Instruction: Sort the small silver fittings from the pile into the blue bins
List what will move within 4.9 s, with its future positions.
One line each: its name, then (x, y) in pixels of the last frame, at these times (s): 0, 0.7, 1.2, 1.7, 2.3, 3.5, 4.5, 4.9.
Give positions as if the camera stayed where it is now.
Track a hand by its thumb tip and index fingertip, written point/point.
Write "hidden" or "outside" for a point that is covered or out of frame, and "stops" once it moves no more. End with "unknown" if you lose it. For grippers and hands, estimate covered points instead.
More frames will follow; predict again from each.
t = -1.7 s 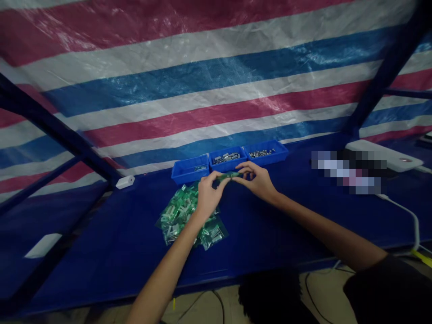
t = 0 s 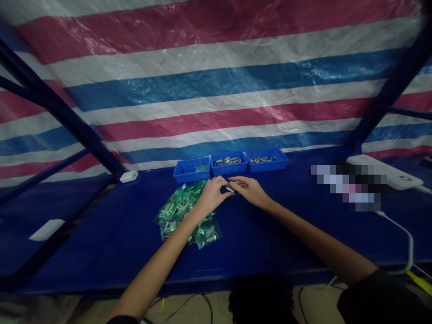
green packet of fittings: hidden hidden (206, 230) (206, 230) (229, 184) (200, 166) stops
green packet of fittings: hidden hidden hidden hidden hidden (208, 210) (229, 185) (230, 178)
left hand: (233, 193)/(231, 190) (229, 191)/(227, 183) (200, 184)/(198, 183) (203, 175)/(204, 173) (221, 178)/(221, 187) (198, 163)/(195, 157) (229, 183)/(227, 181) (230, 185)/(229, 181)
right hand: (231, 185)/(228, 182) (229, 184)/(230, 184) (228, 165)/(229, 159) (213, 242)/(201, 217) (221, 197)/(221, 172) (217, 217)/(210, 198) (226, 194)/(225, 179) (234, 178)/(231, 180)

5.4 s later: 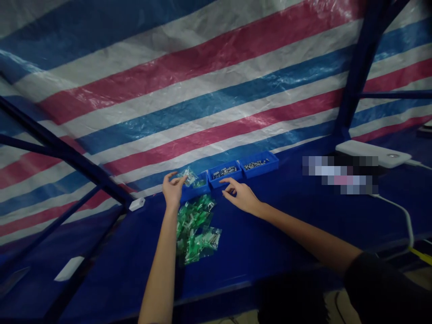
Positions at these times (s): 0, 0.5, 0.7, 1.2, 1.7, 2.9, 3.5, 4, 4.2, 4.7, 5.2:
pile of green plastic packets: (196, 229) (196, 229) (196, 229) (203, 232) (228, 230) (241, 225) stops
green packet of fittings: (188, 177) (199, 181) (200, 183) (200, 183) (200, 183) (200, 183) hidden hidden hidden hidden hidden
green packet of fittings: hidden hidden hidden hidden hidden (221, 198) (194, 183) (199, 181) (196, 183) stops
left hand: (188, 175)/(179, 171) (203, 182)/(200, 178) (203, 181)/(199, 176) (202, 233)/(198, 214) (235, 224)/(224, 205) (225, 197)/(219, 192) (197, 182)/(193, 179) (197, 181)/(197, 177) (204, 184)/(202, 185) (217, 201)/(210, 194) (210, 192)/(207, 183)
right hand: (225, 193)/(220, 183) (225, 193)/(219, 190) (226, 194)/(219, 193) (223, 214)/(215, 202) (214, 206)/(210, 202) (221, 188)/(220, 186) (225, 187)/(222, 177) (228, 191)/(228, 191) (227, 193)/(227, 192) (229, 195)/(226, 192) (218, 199)/(217, 184)

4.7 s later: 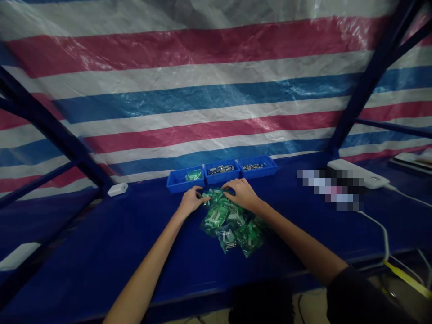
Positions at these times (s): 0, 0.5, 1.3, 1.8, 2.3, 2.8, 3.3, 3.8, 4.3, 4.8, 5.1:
green packet of fittings: (212, 195) (209, 187) (220, 189) (194, 176) (195, 175) (192, 176) (192, 176) (192, 176) hidden hidden hidden
green packet of fittings: hidden hidden hidden (219, 195) (219, 195) (222, 189) (217, 183) (216, 189) (189, 176) (194, 176) (194, 176)
left hand: (210, 198)/(204, 190) (208, 187)/(205, 178) (215, 189)/(215, 187) (186, 174)/(190, 171) (191, 179)/(194, 175) (218, 191)/(218, 187) (218, 188)/(216, 186) (214, 187)/(213, 188) (184, 176)/(185, 173) (188, 180)/(191, 175) (188, 180)/(194, 175)
right hand: (225, 193)/(223, 190) (215, 196)/(215, 181) (225, 188)/(223, 185) (221, 198)/(220, 197) (219, 202)/(220, 192) (223, 191)/(224, 188) (222, 186)/(221, 181) (224, 187)/(221, 186) (224, 182)/(223, 177) (223, 185)/(219, 187) (219, 195)/(216, 194)

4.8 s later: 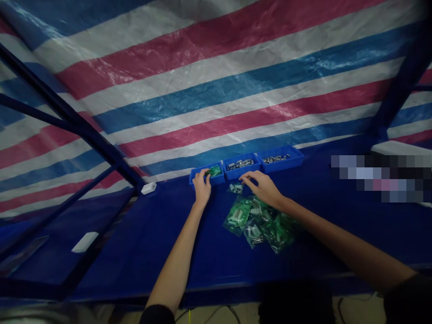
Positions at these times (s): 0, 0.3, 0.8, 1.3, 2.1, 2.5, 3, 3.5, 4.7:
green packet of fittings: (236, 188) (236, 188) (233, 189) (237, 191) (243, 187) (243, 190) (239, 179) (218, 171) (200, 177)
left hand: (208, 175)/(211, 171) (208, 175)/(213, 170) (205, 174)/(212, 171) (215, 175)/(216, 171) (209, 174)/(207, 169) (211, 176)/(207, 171) (236, 180)/(235, 178) (216, 174)/(214, 170) (238, 190)/(238, 190)
right hand: (244, 179)/(240, 181) (240, 189)/(237, 188) (237, 199)/(234, 193) (238, 199)/(235, 194) (247, 191)/(242, 180) (247, 194)/(242, 177) (242, 185)/(244, 179) (244, 180)/(244, 172) (238, 206)/(241, 198)

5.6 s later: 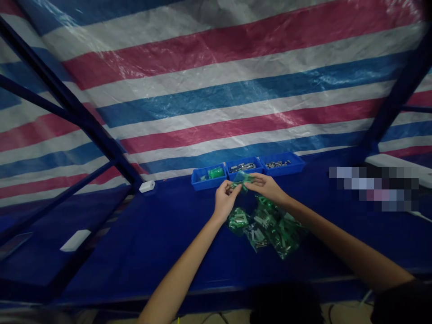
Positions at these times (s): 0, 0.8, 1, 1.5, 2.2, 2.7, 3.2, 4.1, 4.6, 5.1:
green packet of fittings: (241, 180) (213, 171) (199, 173) hidden hidden hidden hidden hidden hidden hidden
green packet of fittings: hidden hidden hidden (242, 207) (243, 188) (244, 189) (194, 169) hidden hidden hidden
green packet of fittings: hidden hidden hidden hidden (236, 208) (236, 208) (236, 208) (235, 209) (243, 194) (239, 184)
left hand: (242, 186)/(237, 189) (209, 171)/(208, 166) (195, 168)/(198, 166) (207, 170)/(206, 166) (242, 188)/(239, 188) (243, 191)/(239, 190) (190, 169)/(191, 167) (215, 179)/(211, 171) (243, 195)/(241, 194) (237, 189)/(235, 188)
right hand: (245, 185)/(244, 179) (249, 181)/(245, 179) (248, 180)/(243, 180) (240, 223)/(239, 205) (243, 197)/(245, 192) (249, 186)/(247, 186) (246, 185)/(242, 181) (241, 212)/(239, 209) (245, 202)/(241, 186) (245, 188)/(246, 178)

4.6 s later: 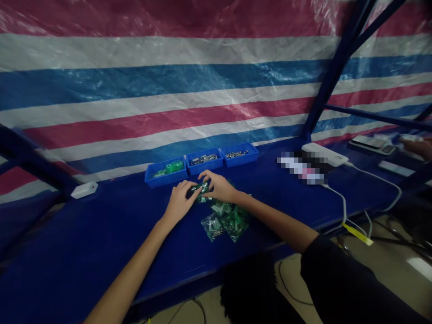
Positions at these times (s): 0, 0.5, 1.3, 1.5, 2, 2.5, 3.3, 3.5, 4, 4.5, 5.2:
green packet of fittings: (202, 189) (197, 179) (156, 170) (160, 172) hidden hidden hidden hidden hidden hidden hidden
green packet of fittings: hidden hidden hidden (222, 191) (221, 188) (204, 181) (153, 172) (148, 174) (151, 175) (157, 174) hidden
left hand: (201, 190)/(200, 189) (193, 185)/(192, 184) (148, 172)/(148, 165) (152, 175)/(153, 172) (158, 174)/(154, 166) (202, 184)/(200, 178) (154, 169)/(155, 168) (144, 170)/(144, 169) (152, 173)/(152, 171) (157, 175)/(159, 174) (161, 175)/(161, 168)
right hand: (203, 196)/(198, 182) (202, 183)/(203, 173) (207, 171)/(204, 168) (209, 176)/(207, 175) (218, 193)/(223, 187) (204, 179)/(206, 172) (202, 176)/(202, 171) (203, 176)/(201, 174) (204, 174)/(202, 176) (208, 170)/(208, 172) (220, 192)/(221, 183)

